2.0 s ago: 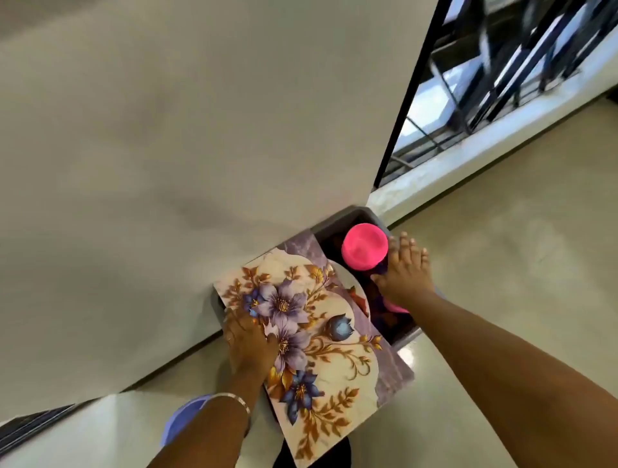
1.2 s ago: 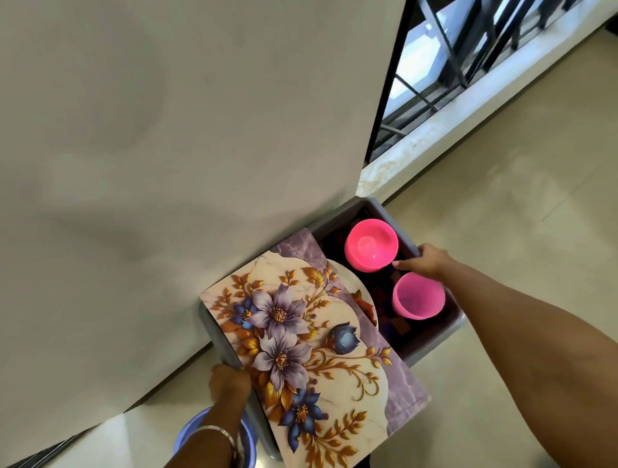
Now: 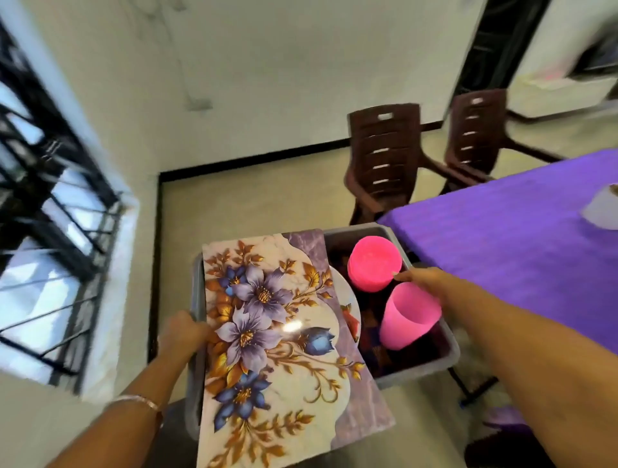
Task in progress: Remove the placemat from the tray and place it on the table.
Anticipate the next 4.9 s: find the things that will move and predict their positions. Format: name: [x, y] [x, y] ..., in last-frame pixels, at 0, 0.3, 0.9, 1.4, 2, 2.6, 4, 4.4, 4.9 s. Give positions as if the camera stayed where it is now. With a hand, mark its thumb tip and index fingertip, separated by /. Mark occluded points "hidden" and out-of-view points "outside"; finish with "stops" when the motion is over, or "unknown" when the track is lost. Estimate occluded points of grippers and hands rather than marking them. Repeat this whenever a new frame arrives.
gray plastic tray with dishes: [323, 323] [451, 312] outside outside outside outside outside stops
floral placemat: [280, 343] [393, 320] outside outside outside outside outside outside outside
left hand: [212, 323]/[197, 329] [318, 271]/[303, 271] [582, 304]/[557, 292] outside outside [606, 379]/[588, 368] outside outside outside
right hand: [391, 280]/[402, 284] [570, 280]/[584, 299] outside outside outside outside outside outside outside

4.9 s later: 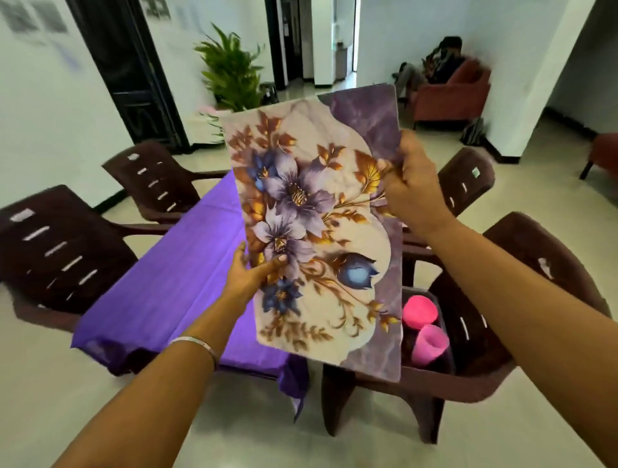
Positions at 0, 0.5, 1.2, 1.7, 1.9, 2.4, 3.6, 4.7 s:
floral placemat: [319, 236] [147, 251] [136, 252] [200, 273] [222, 274] [212, 271] [222, 275] [222, 275]
floral placemat: hidden hidden hidden [183, 283] [182, 283] [163, 274] [155, 277] [153, 275]
left hand: [285, 258]/[258, 243] [104, 271]/[106, 255] [109, 270]/[112, 260] [153, 268]/[160, 266] [157, 266]/[163, 265] [133, 255]/[140, 257] [127, 259]/[134, 259] [123, 258]/[131, 259]
right hand: [386, 162]/[382, 145] [227, 155]/[234, 143] [209, 270]/[219, 262] [247, 285]/[250, 282] [268, 284]/[271, 279] [188, 286]/[221, 279] [198, 301]/[225, 292] [198, 302]/[224, 292]

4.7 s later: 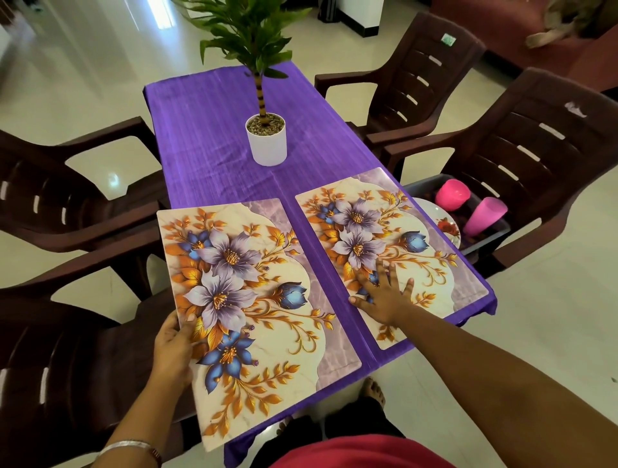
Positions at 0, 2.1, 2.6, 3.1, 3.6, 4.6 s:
floral placemat: [255, 306] [270, 300] [271, 302] [265, 302] [267, 300] [268, 298]
floral placemat: hidden [95, 306] [99, 322] [91, 322] [85, 325] [62, 329]
left hand: [192, 314]/[197, 308] [87, 353]/[86, 346] [94, 339]/[82, 348] [81, 343]/[75, 346] [81, 346]/[70, 348] [55, 346]/[47, 350]
right hand: [350, 298]/[358, 269] [256, 344]/[276, 286] [257, 388]/[275, 312] [257, 388]/[274, 310] [259, 361]/[277, 302] [285, 343]/[299, 284]

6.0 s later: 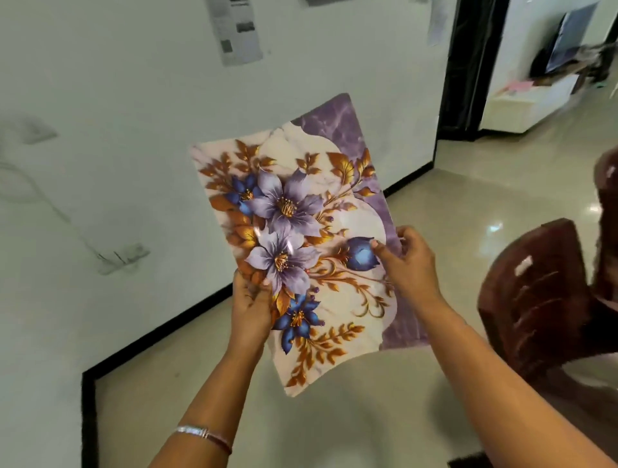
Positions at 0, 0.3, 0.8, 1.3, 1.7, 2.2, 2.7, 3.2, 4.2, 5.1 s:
floral placemat: [311, 249] [320, 200] [369, 132] [426, 107] [500, 92] [612, 69] outside outside outside outside
left hand: [267, 276]/[259, 257] [301, 226]/[289, 207] [348, 145]/[345, 137] [406, 127]/[410, 113] [476, 112]/[484, 103] [581, 93]/[592, 84] outside outside outside outside
right hand: [375, 242]/[387, 239] [366, 199]/[371, 195] [406, 139]/[409, 138] [451, 126]/[455, 125] [519, 117]/[525, 115] outside outside outside outside outside

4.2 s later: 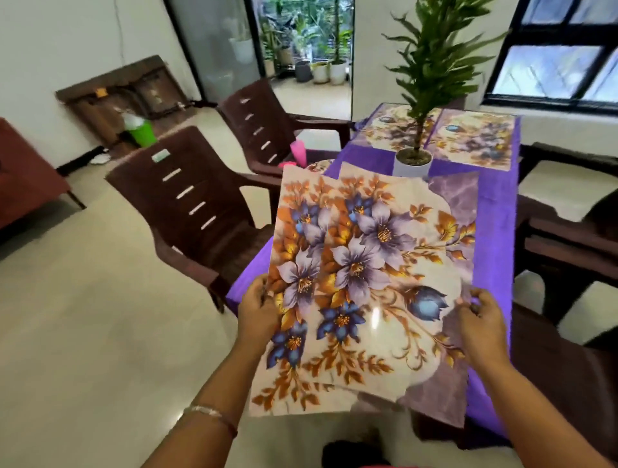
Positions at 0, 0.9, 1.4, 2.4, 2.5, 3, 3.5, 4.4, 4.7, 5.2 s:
floral placemat: [394, 285] [446, 310] [435, 289] [426, 290] stops
floral placemat: [314, 294] [321, 260] [321, 248] [316, 250] [317, 251] [318, 254] stops
left hand: [273, 293]/[283, 282] [287, 232]/[282, 232] [330, 281]/[324, 247] [326, 284]/[322, 255] [328, 286]/[322, 255] [328, 294]/[322, 256] [329, 297]/[323, 257] [329, 295]/[323, 257] [320, 267]/[307, 238] [293, 266]/[282, 240]
right hand: [463, 300]/[465, 292] [504, 312]/[518, 309] [378, 305]/[412, 287] [364, 301]/[403, 298] [364, 301]/[405, 301] [360, 301]/[403, 302] [363, 300]/[404, 297] [363, 303]/[405, 300] [348, 280]/[391, 275] [320, 292]/[352, 268]

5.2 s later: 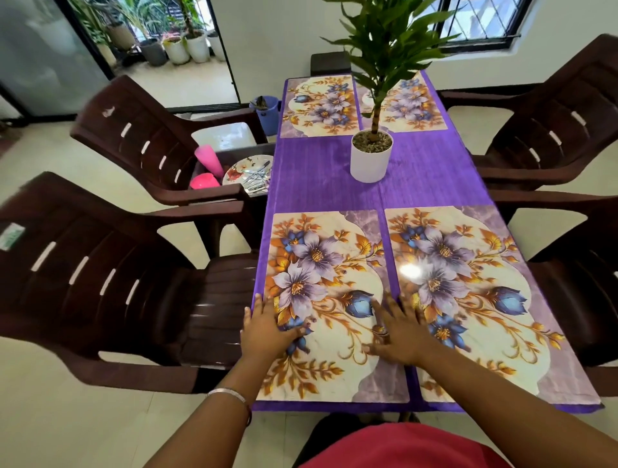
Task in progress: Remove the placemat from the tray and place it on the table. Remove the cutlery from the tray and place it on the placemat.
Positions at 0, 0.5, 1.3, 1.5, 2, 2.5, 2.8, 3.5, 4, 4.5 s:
left hand: [307, 324]/[271, 292] [301, 325]/[267, 294] [384, 346]/[376, 290] [380, 347]/[376, 292] [379, 347]/[376, 292] [379, 347]/[376, 292] [383, 334]/[373, 286] [193, 425]/[169, 377] outside outside
right hand: [362, 347]/[374, 295] [356, 348]/[370, 298] [423, 352]/[432, 312] [422, 352]/[431, 312] [415, 350]/[425, 312] [415, 350]/[425, 311] [418, 336]/[435, 297] [202, 420]/[230, 337] outside outside

